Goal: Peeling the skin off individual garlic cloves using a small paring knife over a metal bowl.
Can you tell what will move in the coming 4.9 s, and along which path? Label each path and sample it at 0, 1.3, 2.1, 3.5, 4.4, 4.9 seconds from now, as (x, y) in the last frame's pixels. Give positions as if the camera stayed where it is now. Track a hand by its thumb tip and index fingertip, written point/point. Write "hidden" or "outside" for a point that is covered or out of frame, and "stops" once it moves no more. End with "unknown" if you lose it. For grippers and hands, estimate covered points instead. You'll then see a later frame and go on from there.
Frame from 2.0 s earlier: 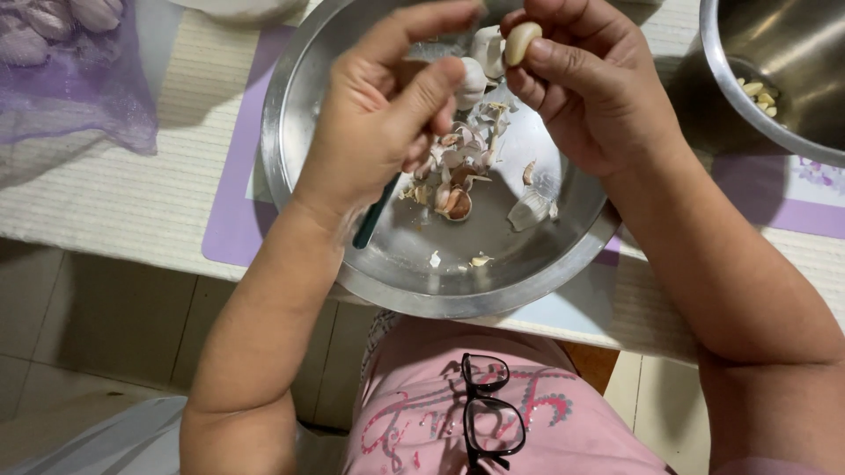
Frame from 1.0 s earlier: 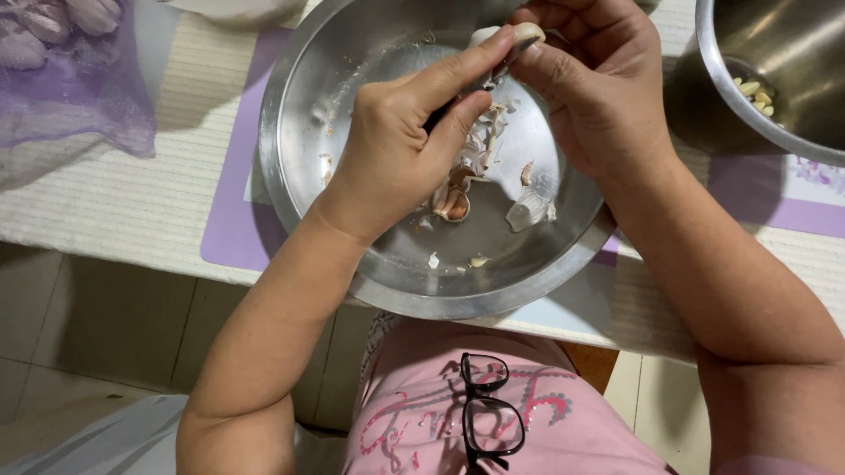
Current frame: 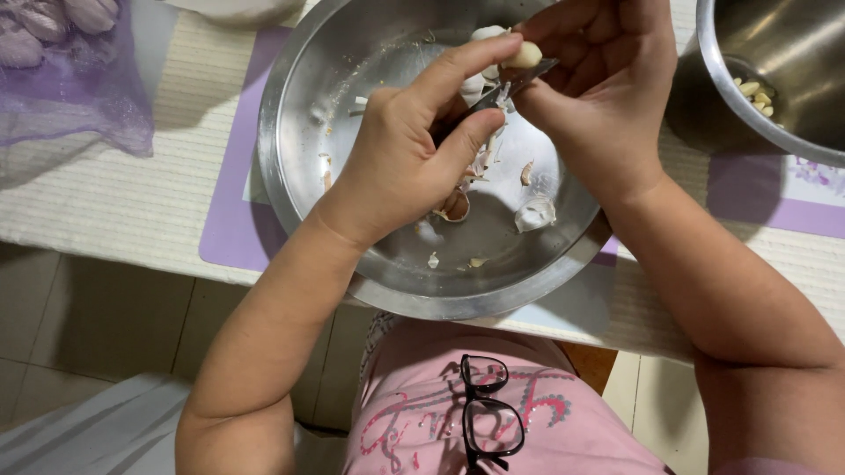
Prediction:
green-handled paring knife: (483, 102) (470, 66) (480, 89) (479, 82) (458, 59) (479, 83)
plump garlic clove: (523, 55) (523, 45) (522, 51) (518, 39) (521, 34) (525, 43)
left hand: (496, 119)/(520, 46) (475, 86)/(490, 27) (494, 99)/(513, 44) (488, 99)/(497, 18) (468, 76)/(479, 8) (487, 98)/(505, 31)
right hand: (507, 68)/(570, 14) (502, 62)/(564, 12) (505, 62)/(560, 19) (518, 70)/(550, 7) (519, 65)/(556, 1) (508, 72)/outside

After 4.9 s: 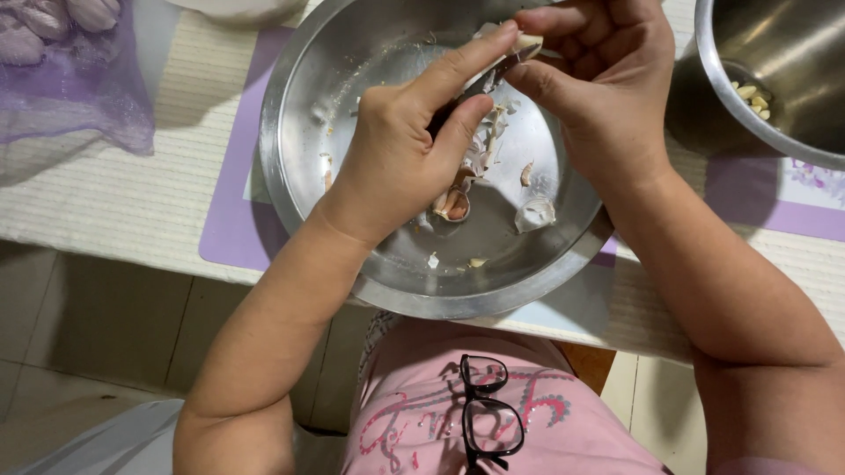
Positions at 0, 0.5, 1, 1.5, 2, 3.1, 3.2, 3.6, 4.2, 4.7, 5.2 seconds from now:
green-handled paring knife: (481, 83) (455, 58) (477, 83) (469, 73) (481, 89) (479, 90) (479, 89) (492, 85) (461, 63) (466, 67) (433, 54)
plump garlic clove: (526, 45) (522, 32) (524, 32) (526, 38) (522, 33) (520, 38) (520, 38) (519, 34) (507, 42) (514, 26) hidden
left hand: (488, 99)/(507, 33) (459, 70)/(472, 10) (481, 103)/(502, 32) (476, 86)/(496, 29) (486, 106)/(505, 31) (484, 108)/(506, 29) (484, 110)/(506, 30) (484, 103)/(510, 38) (466, 75)/(481, 16) (471, 83)/(476, 10) (437, 72)/(449, 25)
right hand: (509, 73)/(568, 2) (531, 42)/outside (539, 31)/(527, 4) (534, 50)/(527, 6) (532, 42)/(517, 8) (531, 48)/(512, 7) (530, 46)/(511, 7) (528, 48)/(513, 12) (526, 56)/(506, 12) (536, 36)/(515, 6) (583, 41)/(619, 37)

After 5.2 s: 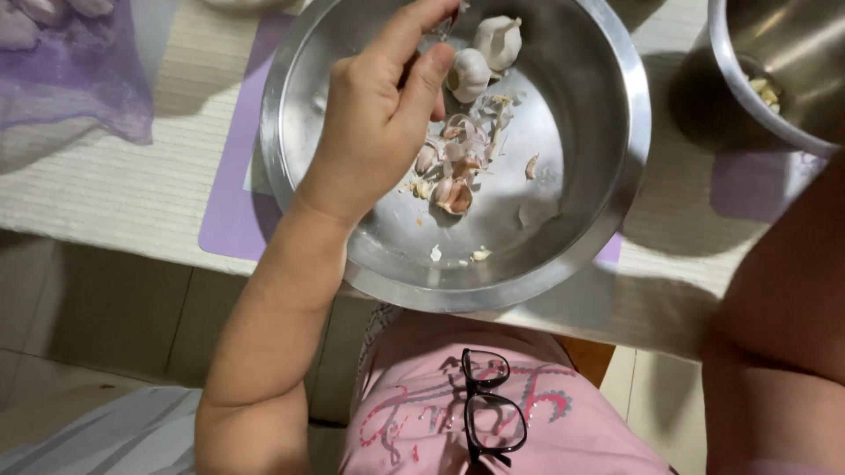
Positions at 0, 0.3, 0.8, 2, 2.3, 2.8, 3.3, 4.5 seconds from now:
green-handled paring knife: (442, 32) (405, 109) (357, 211) (476, 83) (490, 78) (499, 76) (502, 69) (493, 59)
left hand: (446, 50)/(459, 1) (440, 53)/(442, 45) (430, 51)/(430, 86) (484, 98)/(512, 23) (487, 97)/(512, 35) (483, 98)/(510, 42) (493, 89)/(516, 44) (494, 72)/(511, 38)
right hand: (596, 21)/(634, 18) (565, 92)/(552, 64) (479, 180)/(456, 176) (533, 16)/outside (531, 20)/(504, 8) (513, 38)/(502, 12) (516, 42)/(511, 12) (533, 20)/(511, 3)

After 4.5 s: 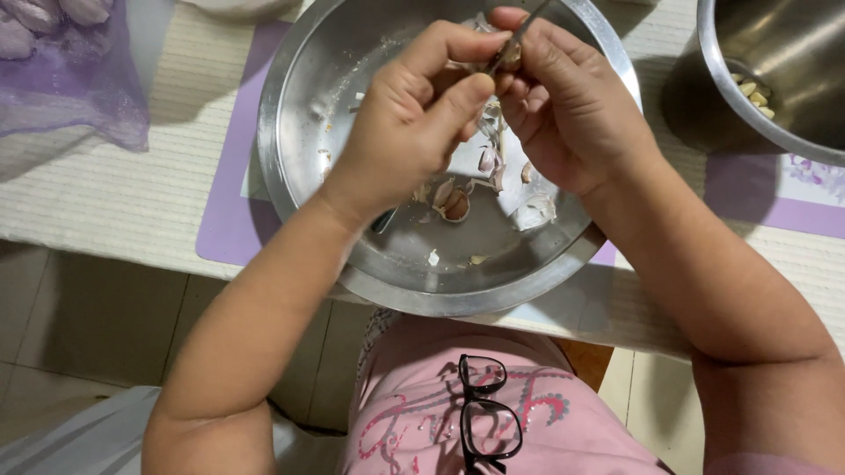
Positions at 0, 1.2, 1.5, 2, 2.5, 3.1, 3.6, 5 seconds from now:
green-handled paring knife: (490, 71) (453, 56) (472, 77) (472, 66) (482, 74) (390, 190) (475, 70) (475, 75)
slender garlic clove: (511, 54) (510, 30) (509, 30) (507, 37) (523, 36) (518, 46) (512, 42) (505, 50)
left hand: (491, 84)/(507, 51) (466, 72)/(456, 39) (483, 94)/(498, 29) (471, 79)/(495, 30) (484, 89)/(505, 35) (451, 53)/(460, 10) (480, 90)/(490, 14) (485, 88)/(500, 40)
right hand: (528, 33)/(506, 17) (522, 36)/(521, 12) (519, 41)/(517, 12) (517, 46)/(522, 15) (512, 53)/(531, 19) (512, 62)/(517, 17) (502, 66)/(526, 19) (491, 76)/(515, 36)

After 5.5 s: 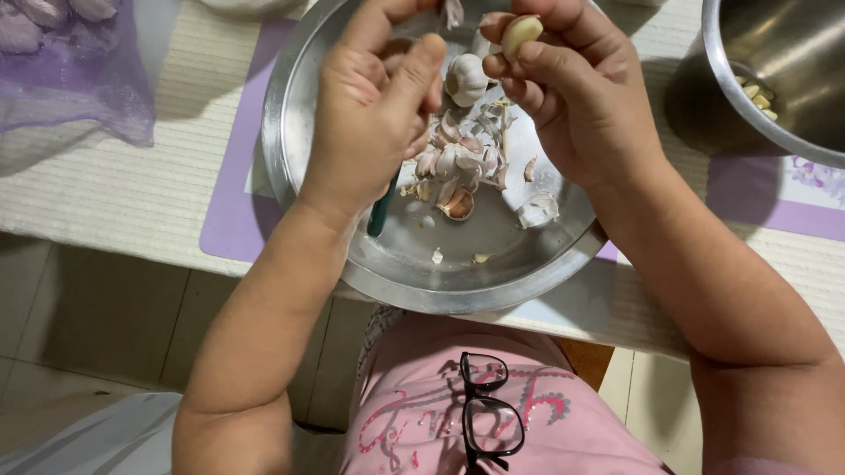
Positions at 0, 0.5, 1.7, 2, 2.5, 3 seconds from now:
green-handled paring knife: (389, 189) (478, 71) (484, 66) (490, 74) (480, 56) (465, 57)
slender garlic clove: (522, 36) (505, 39) (521, 40) (530, 46) (533, 16) (537, 17)
left hand: (442, 44)/(444, 3) (483, 91)/(490, 13) (486, 82)/(507, 29) (496, 89)/(513, 35) (473, 72)/(484, 14) (474, 72)/(474, 35)
right hand: (522, 47)/(522, 11) (519, 56)/(519, 17) (525, 50)/(528, 21) (503, 64)/(532, 27) (534, 27)/(529, 13) (550, 16)/(534, 10)

